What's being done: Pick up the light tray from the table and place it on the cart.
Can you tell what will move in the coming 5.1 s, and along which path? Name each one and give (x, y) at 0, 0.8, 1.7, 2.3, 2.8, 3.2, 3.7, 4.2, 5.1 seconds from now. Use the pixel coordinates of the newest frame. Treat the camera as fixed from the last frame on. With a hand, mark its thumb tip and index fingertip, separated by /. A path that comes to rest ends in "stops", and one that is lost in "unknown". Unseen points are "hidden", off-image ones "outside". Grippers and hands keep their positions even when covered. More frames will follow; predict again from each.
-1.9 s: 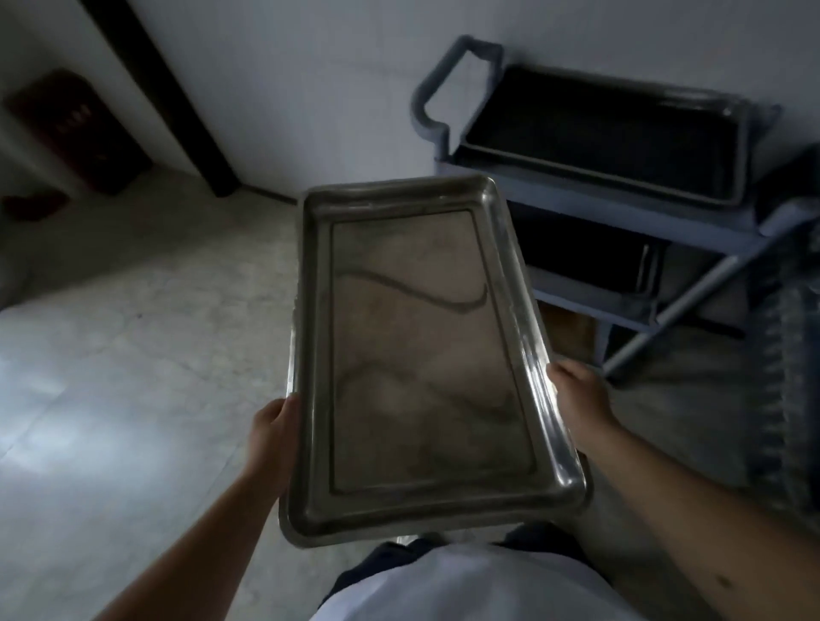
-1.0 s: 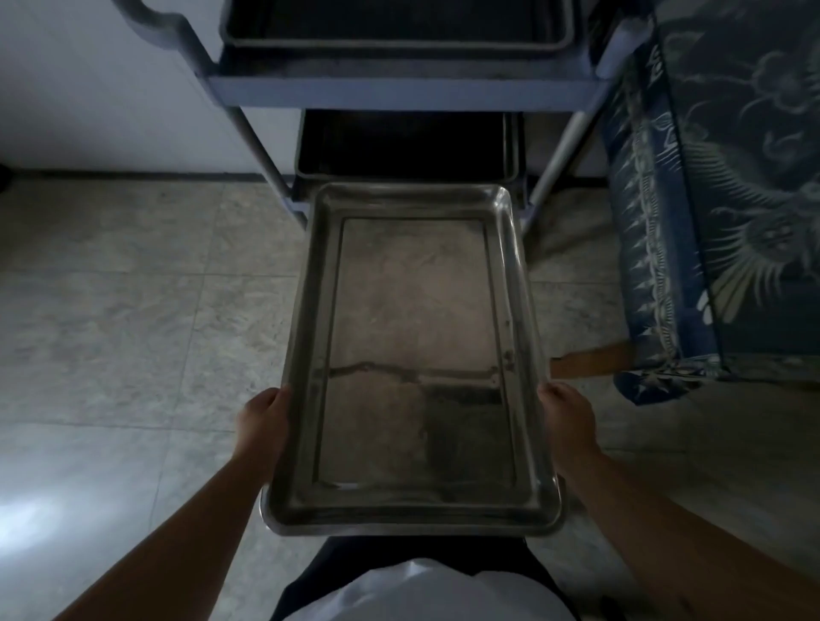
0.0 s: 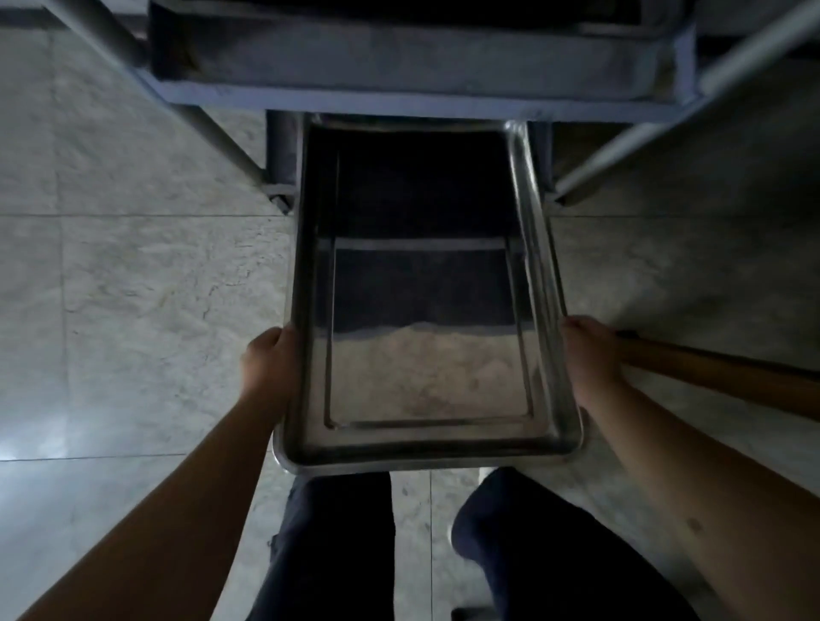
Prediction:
shiny steel tray: (425, 284) (390, 187) (394, 183) (396, 179) (407, 177) (414, 157) (416, 135) (417, 121) (415, 137)
left hand: (291, 325)/(296, 358) (310, 219)/(323, 236) (318, 207)/(330, 215) (339, 223)/(355, 221) (373, 221)/(385, 218) (377, 184)/(377, 196) (409, 177)/(399, 174) (425, 164)/(413, 164) (422, 224)/(401, 174)
right hand: (562, 322)/(553, 332) (489, 186)/(489, 196) (520, 198)/(517, 204) (505, 191)/(502, 197) (460, 238)/(454, 242) (500, 197)/(497, 206) (533, 164)/(541, 166) (483, 175)/(485, 166) (433, 236)/(453, 179)

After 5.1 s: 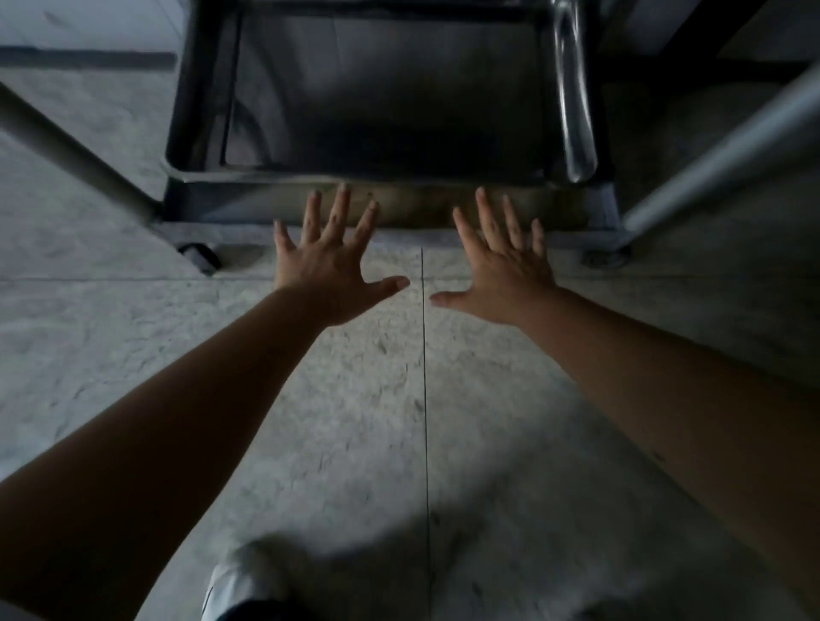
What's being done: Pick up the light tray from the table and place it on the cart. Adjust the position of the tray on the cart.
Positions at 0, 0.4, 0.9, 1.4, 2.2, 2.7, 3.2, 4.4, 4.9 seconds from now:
left hand: (407, 277)/(373, 198) (406, 373)/(327, 191) unknown
right hand: (428, 299)/(459, 208) (457, 404)/(514, 218) unknown

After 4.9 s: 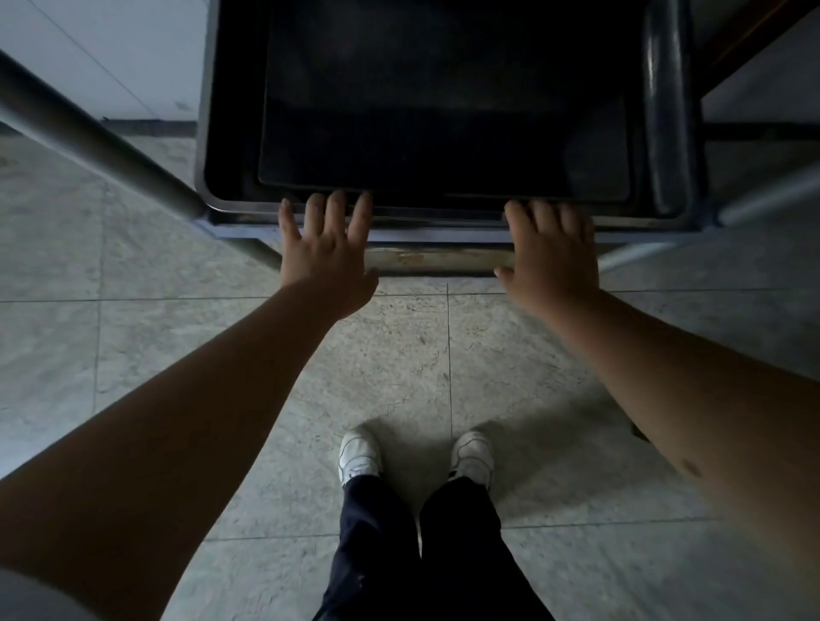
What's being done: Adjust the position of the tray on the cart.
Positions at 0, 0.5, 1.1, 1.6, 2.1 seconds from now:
shiny steel tray: (433, 243) (433, 243) (433, 243) (425, 205) (424, 226)
dark metal tray: (448, 96) (445, 115) (406, 172) hidden hidden
left hand: (379, 268)/(360, 189) (379, 285)/(361, 204) (390, 317)/(373, 264) (394, 283)/(391, 238) (389, 312)/(388, 266)
right hand: (501, 272)/(512, 209) (500, 287)/(520, 209) (429, 331)/(446, 267) (443, 292)/(448, 241) (445, 320)/(448, 267)

